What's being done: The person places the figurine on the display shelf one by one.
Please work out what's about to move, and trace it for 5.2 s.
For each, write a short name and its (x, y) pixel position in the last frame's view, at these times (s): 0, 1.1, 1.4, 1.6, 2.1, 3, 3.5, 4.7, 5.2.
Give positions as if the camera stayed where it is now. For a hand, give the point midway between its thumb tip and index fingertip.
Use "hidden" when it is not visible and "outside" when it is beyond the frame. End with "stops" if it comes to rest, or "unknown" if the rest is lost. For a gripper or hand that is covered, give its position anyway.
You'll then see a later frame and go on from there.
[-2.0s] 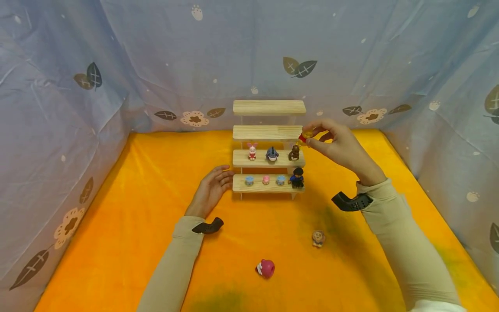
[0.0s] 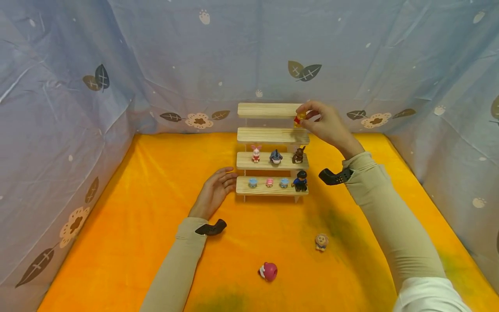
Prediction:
yellow Winnie the Pooh figurine: (299, 120) (297, 129) stops
right hand: (301, 117) (299, 127) (298, 128) (298, 128) (300, 122) (324, 124) (340, 172) (330, 219) (326, 233)

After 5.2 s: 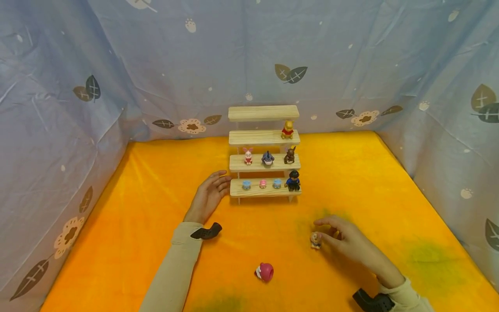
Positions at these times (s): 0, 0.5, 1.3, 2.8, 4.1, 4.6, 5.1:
small beige animal figurine: (315, 240) (316, 240) (316, 242) (312, 234) (296, 191) (298, 167) (297, 148)
right hand: (319, 231) (316, 238) (313, 244) (311, 235) (298, 189) (299, 164) (298, 145)

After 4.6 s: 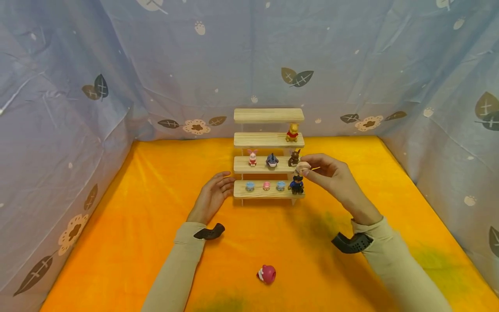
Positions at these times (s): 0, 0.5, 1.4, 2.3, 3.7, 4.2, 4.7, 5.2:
small beige animal figurine: (303, 169) (303, 150) (290, 126) (276, 119) (273, 134) stops
right hand: (304, 166) (303, 147) (293, 121) (276, 115) (273, 131) (273, 131) (273, 130) (276, 126)

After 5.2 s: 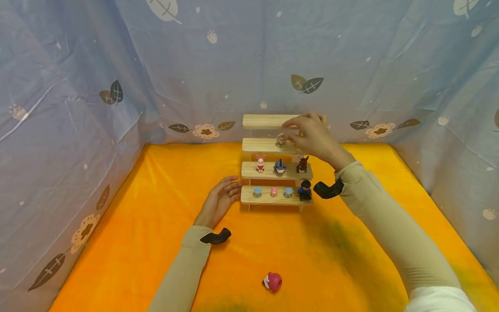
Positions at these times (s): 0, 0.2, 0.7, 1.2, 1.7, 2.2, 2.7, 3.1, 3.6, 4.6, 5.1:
round pink and white figurine: (273, 282) (273, 282) (273, 282) (273, 282) (273, 282) (273, 282) (273, 282) (272, 281) (272, 281) (277, 265) (279, 253)
right hand: (285, 132) (287, 136) (295, 163) (293, 207) (288, 246) (277, 275) (275, 288) (272, 287) (269, 285) (276, 267) (279, 255)

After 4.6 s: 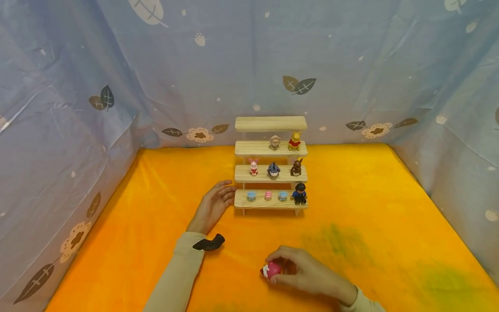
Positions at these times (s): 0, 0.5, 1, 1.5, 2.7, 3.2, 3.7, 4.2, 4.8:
round pink and white figurine: (271, 270) (273, 259) (275, 252) (278, 246) (284, 237) (286, 241) (287, 236) (284, 238) (281, 225)
right hand: (269, 273) (273, 261) (276, 254) (279, 246) (286, 233) (286, 244) (284, 238) (283, 240) (281, 225)

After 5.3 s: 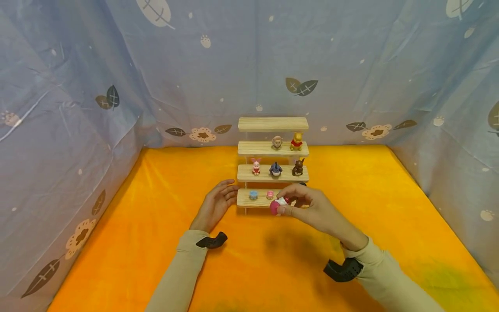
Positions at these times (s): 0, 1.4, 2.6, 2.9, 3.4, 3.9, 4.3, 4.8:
round pink and white figurine: (279, 205) (275, 169) (259, 141) (257, 136) (253, 135) (252, 138) (252, 142) (253, 143)
right hand: (281, 204) (274, 168) (257, 141) (256, 133) (251, 132) (251, 135) (252, 138) (253, 139)

